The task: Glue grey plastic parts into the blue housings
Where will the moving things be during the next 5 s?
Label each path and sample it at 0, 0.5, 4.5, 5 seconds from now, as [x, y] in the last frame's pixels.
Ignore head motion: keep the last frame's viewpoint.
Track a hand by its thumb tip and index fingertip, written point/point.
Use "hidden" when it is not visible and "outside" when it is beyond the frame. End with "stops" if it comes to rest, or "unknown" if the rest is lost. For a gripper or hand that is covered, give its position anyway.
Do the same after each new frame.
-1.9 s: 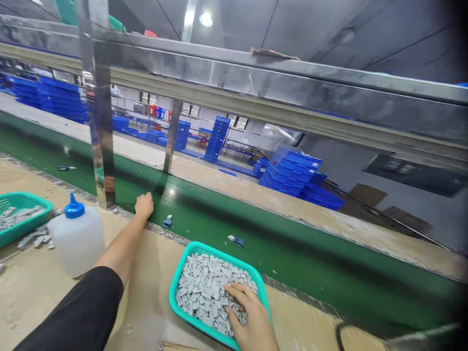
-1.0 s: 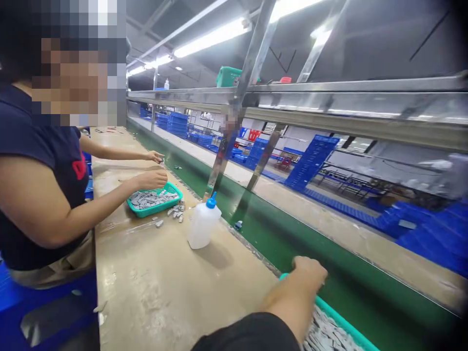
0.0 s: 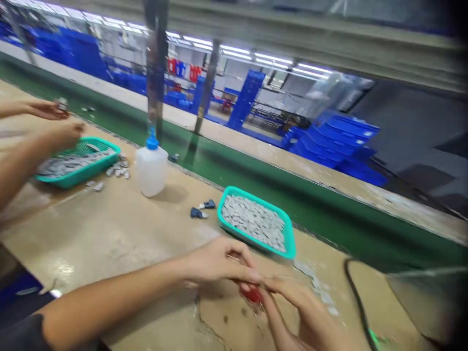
white glue bottle with blue nozzle: [151, 169] [151, 169] hidden [185, 197]
blue housing with grey tip: [198, 213] [198, 213] hidden [168, 205]
small grey plastic part: hidden hidden [370, 315] outside
left hand: [274, 284]/[263, 283] [252, 289]/[254, 266] unknown
right hand: [265, 298]/[262, 289] [263, 308]/[256, 300] [380, 312]/[370, 306] outside/[361, 340]

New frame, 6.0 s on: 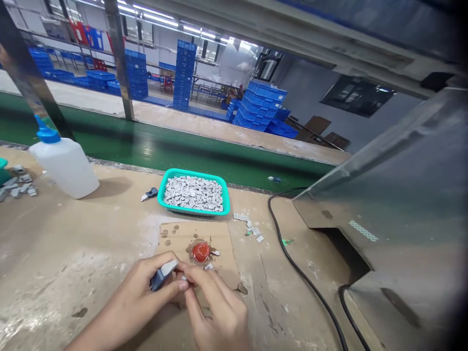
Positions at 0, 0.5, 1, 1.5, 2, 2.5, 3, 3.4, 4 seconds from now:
blue housing with grey tip: [162, 275] [164, 273] [167, 224] [168, 244] [173, 231] [169, 230] [176, 231] [175, 237] [180, 244]
small grey plastic part: [184, 279] [187, 280] [217, 253] [207, 249] [206, 248] [205, 251] [205, 247] [211, 242] [192, 242]
left hand: [188, 276]/[184, 282] [189, 277]/[183, 286] [171, 222]/[180, 217] [178, 225]/[182, 229] [173, 226]/[177, 214] [171, 222]/[176, 218] [178, 233]/[181, 226] [181, 242]/[182, 230] [185, 251]/[184, 242]
right hand: [194, 281]/[180, 267] [202, 288]/[185, 285] [226, 264]/[218, 265] [214, 254]/[209, 254] [214, 254]/[208, 253] [211, 256]/[206, 257] [213, 254]/[208, 254] [218, 248]/[214, 249] [197, 247]/[194, 241]

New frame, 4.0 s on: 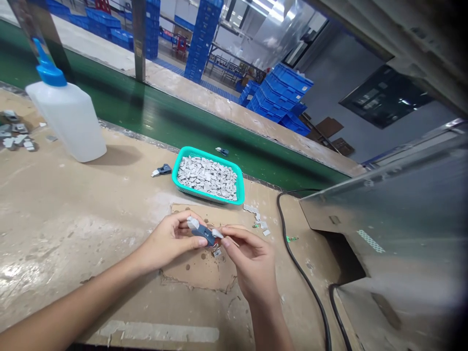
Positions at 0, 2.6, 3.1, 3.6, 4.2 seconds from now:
blue housing with grey tip: hidden [151, 328] [165, 333] [178, 278] [150, 181]
small grey plastic part: hidden hidden hidden [214, 295] [224, 239]
left hand: [208, 241]/[206, 230] [190, 321]/[186, 306] [188, 340]/[187, 328] [203, 290]/[200, 296] [153, 180]/[159, 179]
right hand: [221, 238]/[222, 233] [206, 342]/[179, 327] unknown

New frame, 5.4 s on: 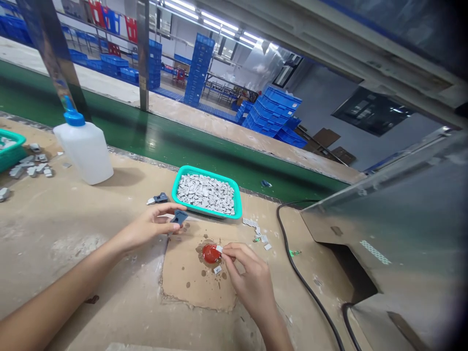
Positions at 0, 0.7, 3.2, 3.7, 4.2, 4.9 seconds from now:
blue housing with grey tip: [179, 217] [180, 231] hidden hidden hidden hidden
blue housing with grey tip: hidden hidden hidden hidden [182, 229] [180, 243]
left hand: [182, 224]/[186, 210] [187, 232]/[192, 232] [240, 155]/[237, 154] [240, 186]/[239, 164] [207, 240]/[203, 220] unknown
right hand: [230, 255]/[223, 256] [227, 249]/[222, 247] unknown

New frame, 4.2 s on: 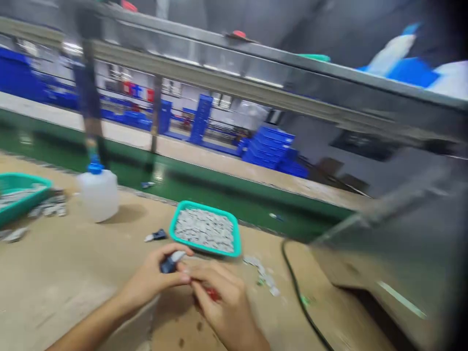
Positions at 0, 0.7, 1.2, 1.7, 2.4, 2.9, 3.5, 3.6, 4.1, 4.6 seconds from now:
blue housing with grey tip: [172, 261] [170, 278] [169, 289] [146, 249] [170, 260] [178, 264] [179, 279] [178, 277] [174, 273] [174, 271]
small grey plastic part: hidden [185, 308] [182, 299] [217, 286] [209, 285] [208, 285] [191, 278] [190, 280] [182, 276] hidden
right hand: [196, 275]/[182, 275] [196, 319]/[185, 318] [195, 308]/[183, 300] [222, 295]/[217, 293] [216, 295]/[210, 293] [215, 295]/[210, 296] [199, 286]/[193, 280] [197, 286]/[191, 282] [190, 282]/[182, 279] [189, 276]/[177, 273]

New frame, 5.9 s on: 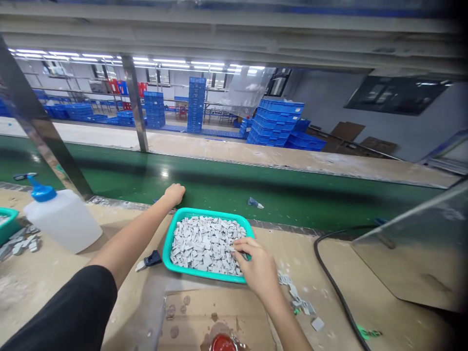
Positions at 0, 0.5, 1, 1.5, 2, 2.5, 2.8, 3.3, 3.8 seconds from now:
blue housing with grey tip: hidden hidden [142, 325] outside [162, 340] [159, 348] [161, 332] [163, 343] [159, 317]
small grey plastic part: hidden hidden hidden [153, 327] [211, 348] outside outside outside outside
left hand: [189, 191]/[187, 187] [164, 243]/[183, 253] [167, 318]/[169, 319] [157, 318]/[153, 333] [168, 318]/[180, 319] outside outside/[181, 344] outside/[183, 342] [156, 301]/[169, 286]
right hand: [239, 249]/[231, 253] [228, 250]/[221, 249] [170, 314]/[171, 341] [162, 344]/outside outside outside outside outside outside

